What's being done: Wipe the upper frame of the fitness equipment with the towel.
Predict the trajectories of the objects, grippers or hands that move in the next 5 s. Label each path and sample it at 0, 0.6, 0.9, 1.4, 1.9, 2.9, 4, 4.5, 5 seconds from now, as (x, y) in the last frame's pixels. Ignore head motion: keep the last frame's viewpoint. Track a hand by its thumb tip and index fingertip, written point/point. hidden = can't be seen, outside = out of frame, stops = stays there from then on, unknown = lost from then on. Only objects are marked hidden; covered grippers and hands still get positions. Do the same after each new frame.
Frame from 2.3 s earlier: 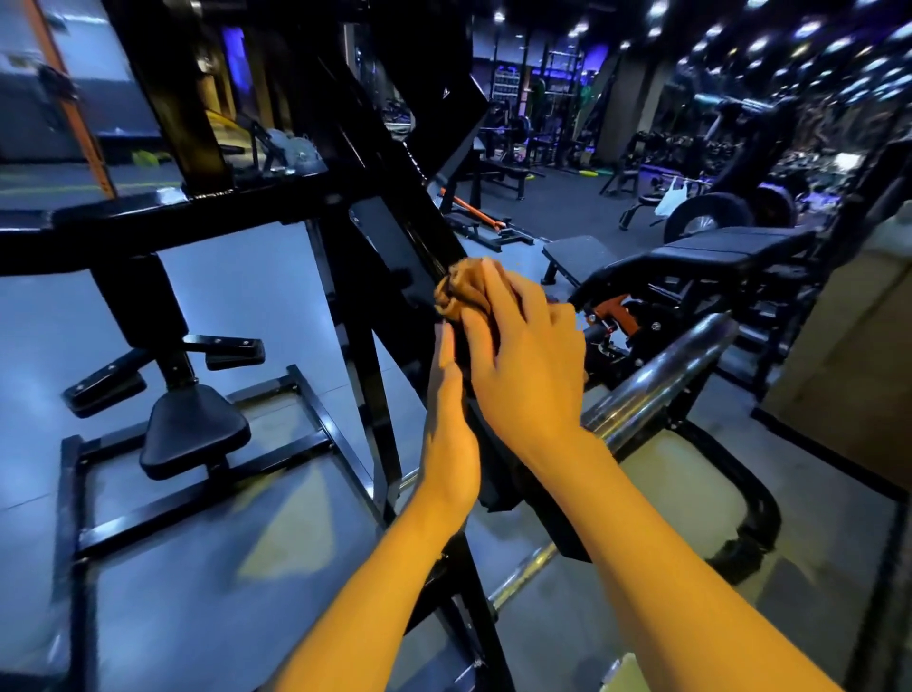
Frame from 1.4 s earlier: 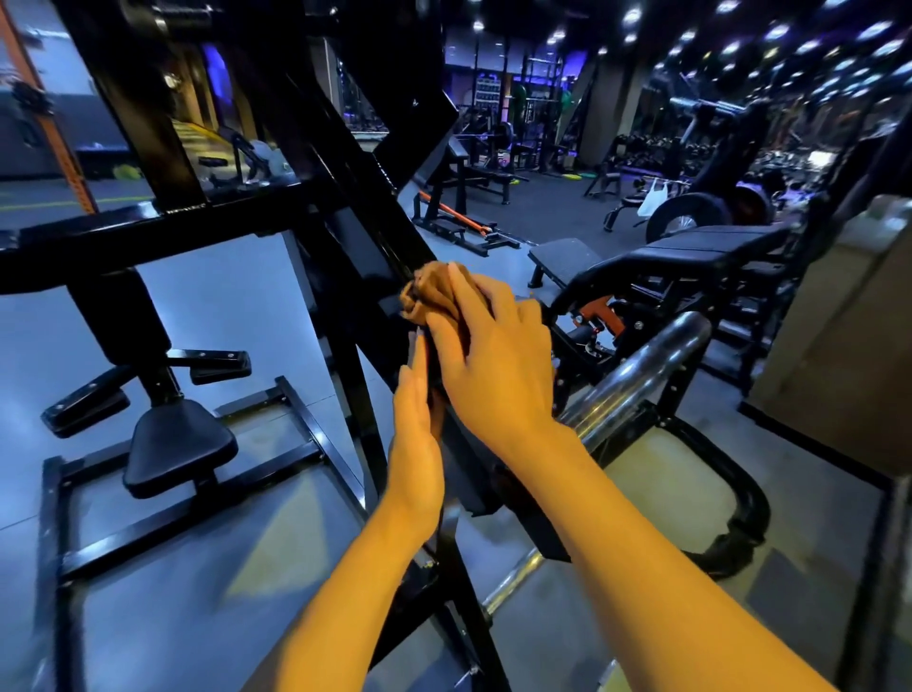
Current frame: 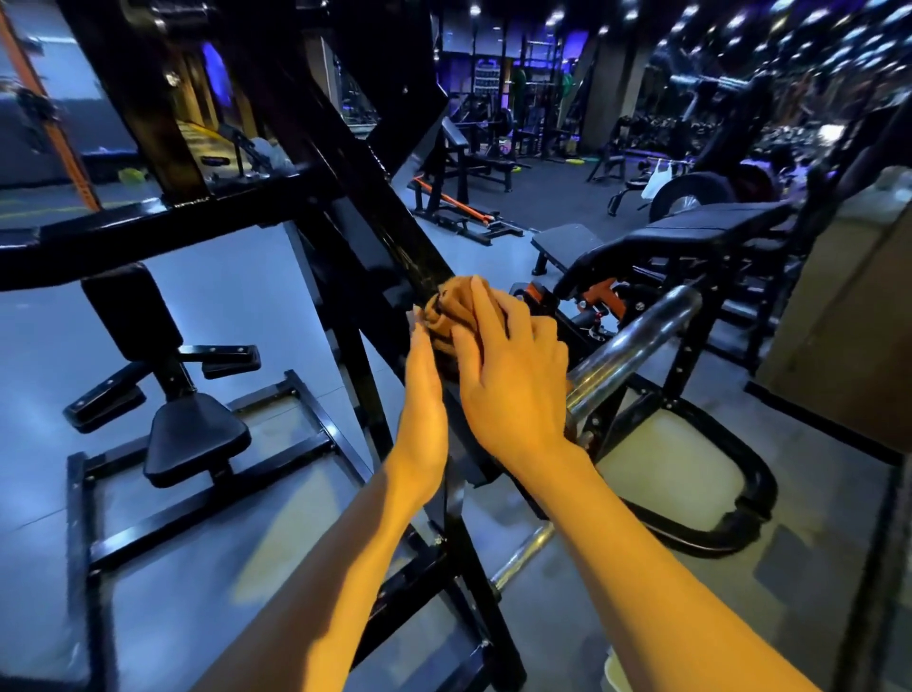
orange-brown towel: (452, 311) (518, 386) (492, 336) (453, 308) (423, 268) (479, 340) (430, 284) (406, 257) (408, 261)
left hand: (422, 341)/(437, 308) (427, 335)/(461, 334) (433, 329)/(436, 301) (425, 330)/(450, 308) (419, 335)/(420, 306) (408, 307)/(392, 281) (424, 320)/(396, 282) (451, 329)/(410, 284) (442, 327)/(400, 282)
right hand: (472, 335)/(490, 287) (528, 410)/(543, 356) (509, 359)/(517, 314) (470, 330)/(482, 285) (437, 290)/(447, 245) (484, 359)/(498, 308) (435, 298)/(441, 244) (412, 273)/(422, 221) (417, 274)/(424, 220)

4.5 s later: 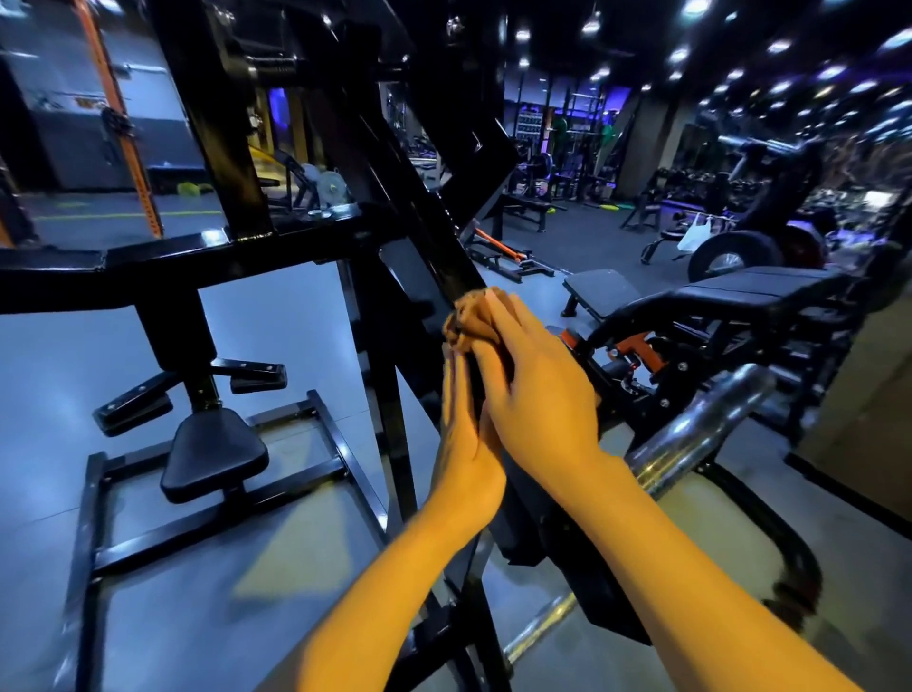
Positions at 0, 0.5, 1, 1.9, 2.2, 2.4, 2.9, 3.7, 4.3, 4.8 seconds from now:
orange-brown towel: (472, 320) (473, 324) (501, 366) (491, 350) (469, 322) (475, 328) (475, 318) (547, 449) (541, 435) (577, 489)
left hand: (511, 400)/(469, 345) (501, 396)/(458, 342) (494, 394)/(460, 343) (488, 415)/(464, 339) (491, 425)/(467, 344) (508, 412)/(464, 339) (494, 425)/(457, 345) (484, 444)/(460, 344) (488, 451)/(462, 353) (483, 452)/(466, 351)
right hand: (477, 338)/(491, 283) (482, 339)/(494, 283) (508, 385)/(519, 324) (497, 370)/(514, 313) (480, 349)/(491, 294) (482, 346)/(488, 300) (481, 336)/(487, 288) (553, 477)/(577, 412) (551, 460)/(571, 399) (584, 515)/(605, 450)

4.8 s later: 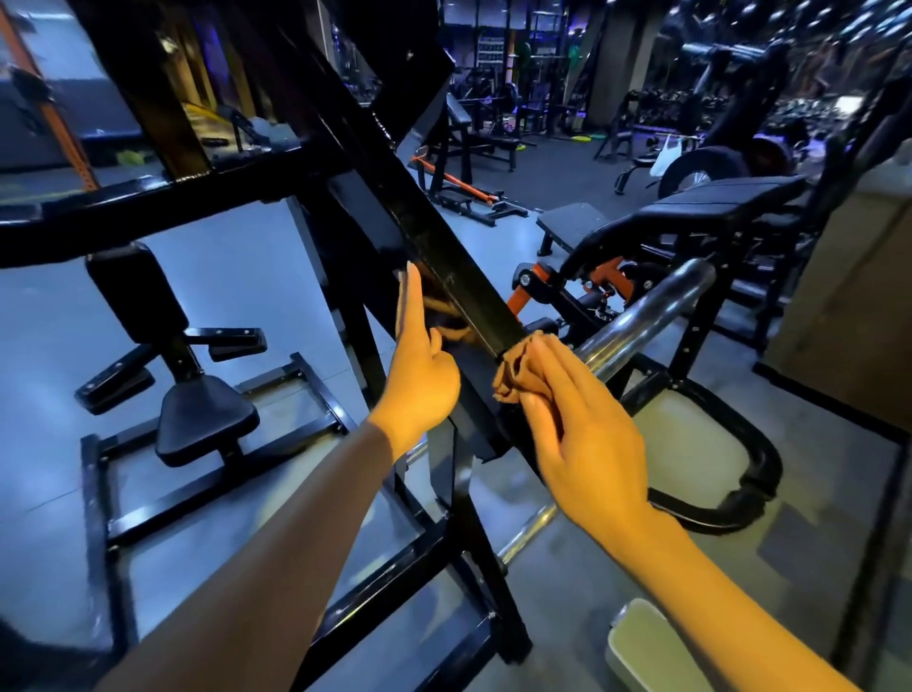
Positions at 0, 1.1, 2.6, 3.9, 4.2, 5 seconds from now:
orange-brown towel: (522, 371) (579, 425) (433, 252) (393, 200) (447, 273) (427, 254)
left hand: (440, 355)/(412, 260) (550, 383)/(560, 398) (383, 233)/(381, 220) (377, 240)/(385, 218) (383, 243)/(383, 224) (411, 263)/(406, 243)
right hand: (528, 391)/(544, 334) (590, 357)/(538, 374) (439, 285)/(463, 223) (408, 216)/(410, 159) (458, 302)/(463, 244) (441, 286)/(454, 228)

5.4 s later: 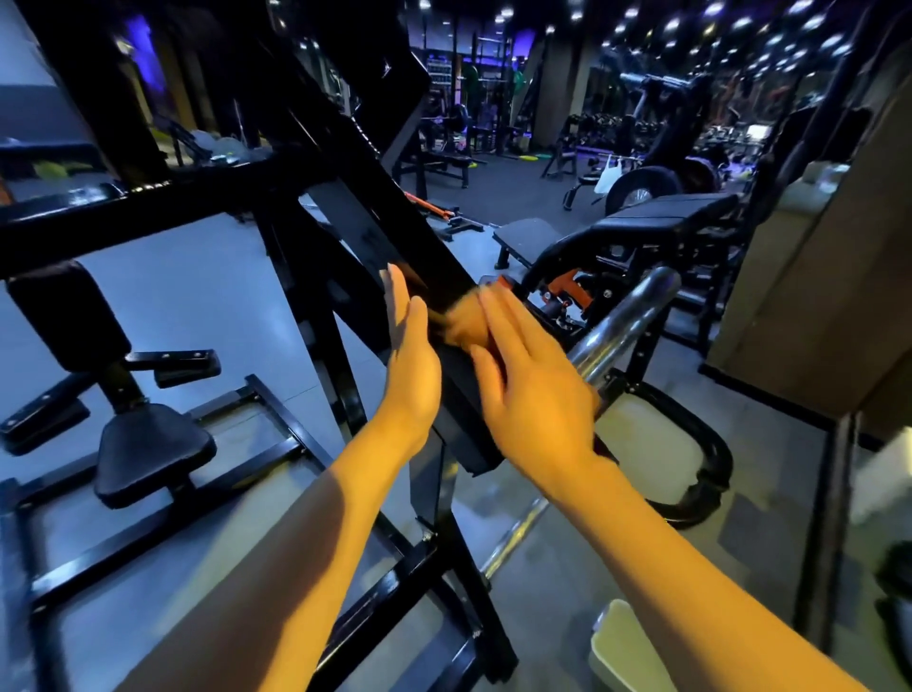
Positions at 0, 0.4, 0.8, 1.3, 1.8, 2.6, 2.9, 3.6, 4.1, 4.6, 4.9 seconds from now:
orange-brown towel: (469, 321) (524, 381) (533, 398) (574, 581) (424, 583) (389, 582) (400, 583) (343, 550) (373, 585) (409, 610) (383, 584)
left hand: (417, 297)/(389, 265) (430, 324)/(405, 289) (431, 323)/(401, 288) (447, 480)/(458, 470) (407, 577)/(426, 578) (363, 590)/(360, 546) (376, 589)/(406, 577) (292, 489)/(335, 488) (277, 468)/(338, 491) (356, 560)/(356, 559) (334, 531)/(315, 533)
right hand: (477, 346)/(492, 287) (529, 404)/(546, 345) (545, 436)/(562, 375) (590, 535)/(548, 521) (444, 540)/(417, 544) (417, 536)/(382, 541) (439, 530)/(396, 539) (439, 589)/(450, 566) (394, 515)/(376, 508) (442, 529)/(440, 531) (428, 525)/(436, 506)

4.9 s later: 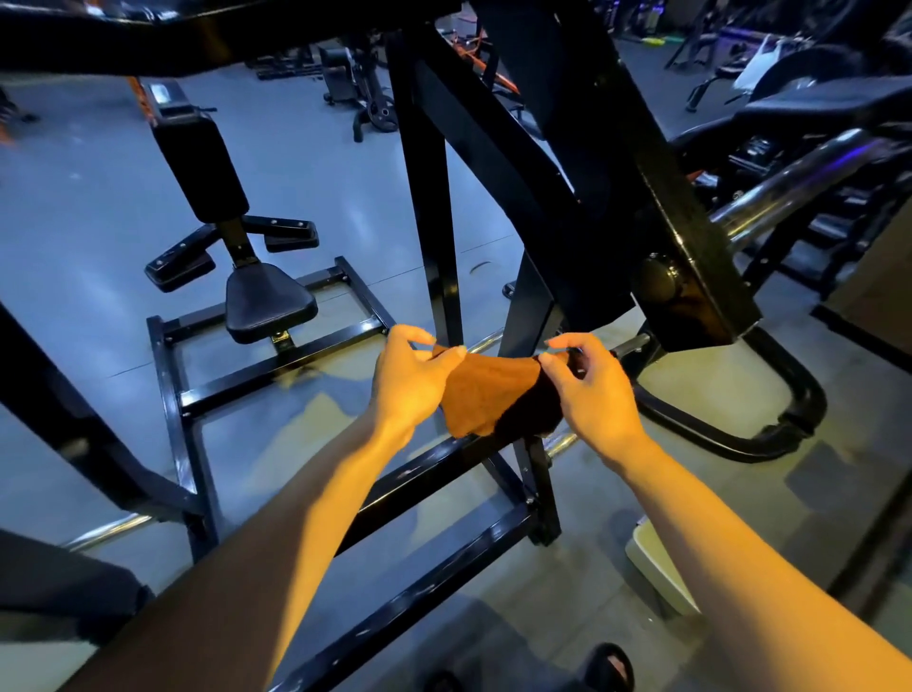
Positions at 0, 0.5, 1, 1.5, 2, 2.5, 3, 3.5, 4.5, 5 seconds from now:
orange-brown towel: (497, 395) (474, 333) (467, 366) (458, 363) (472, 323) (500, 323) (688, 243) (658, 163) (657, 174) (639, 145)
left hand: (459, 343)/(441, 343) (422, 287)/(420, 284) (424, 313)/(422, 327) (438, 361)/(433, 324) (445, 285)/(454, 289) (464, 303)/(476, 290) (676, 262)/(647, 246) (605, 289)/(608, 277) (554, 64)/(547, 56) (546, 62)/(541, 61)
right hand: (543, 353)/(551, 340) (532, 312)/(549, 308) (506, 297)/(547, 290) (484, 387)/(489, 332) (512, 304)/(500, 309) (551, 321)/(557, 282) (743, 146)/(760, 100) (655, 148)/(700, 111) (655, 181)/(672, 110) (641, 165)/(656, 86)

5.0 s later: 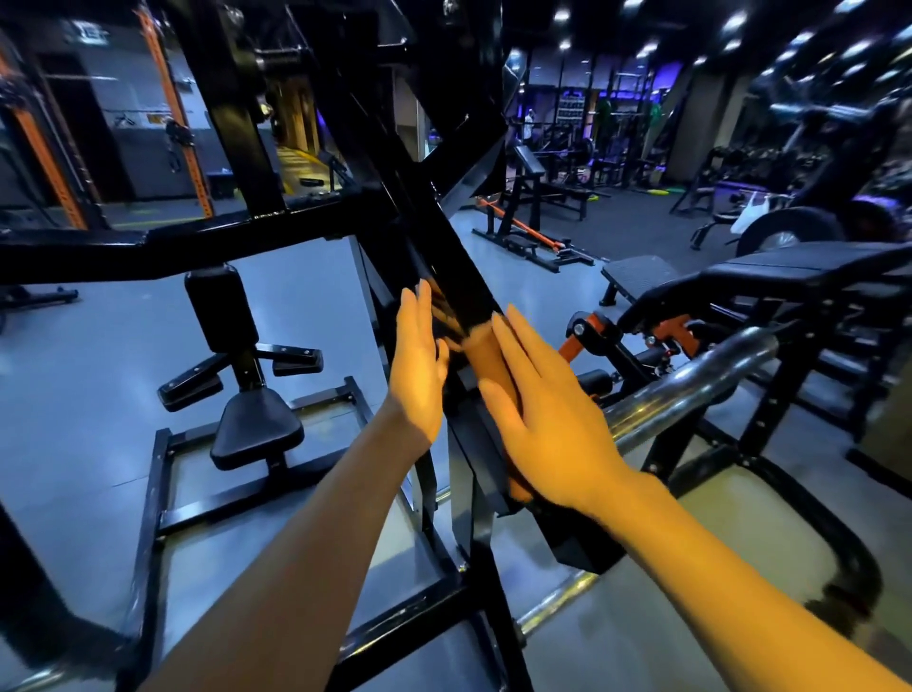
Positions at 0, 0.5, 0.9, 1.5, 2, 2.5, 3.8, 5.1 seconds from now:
orange-brown towel: (489, 368) (446, 309) (475, 349) (547, 471) (420, 259) (362, 156) (301, 41) (298, 51)
left hand: (410, 296)/(425, 284) (420, 295)/(452, 280) (417, 295)/(434, 284) (414, 302)/(426, 291) (350, 262)/(386, 265) (327, 130)/(358, 129) (239, 33)/(177, 24) (236, 33)/(182, 29)
right hand: (489, 388)/(502, 320) (450, 323)/(461, 265) (473, 357)/(481, 296) (546, 485)/(543, 409) (417, 274)/(430, 222) (363, 175)/(384, 122) (300, 58)/(322, 6) (315, 102)/(305, 21)

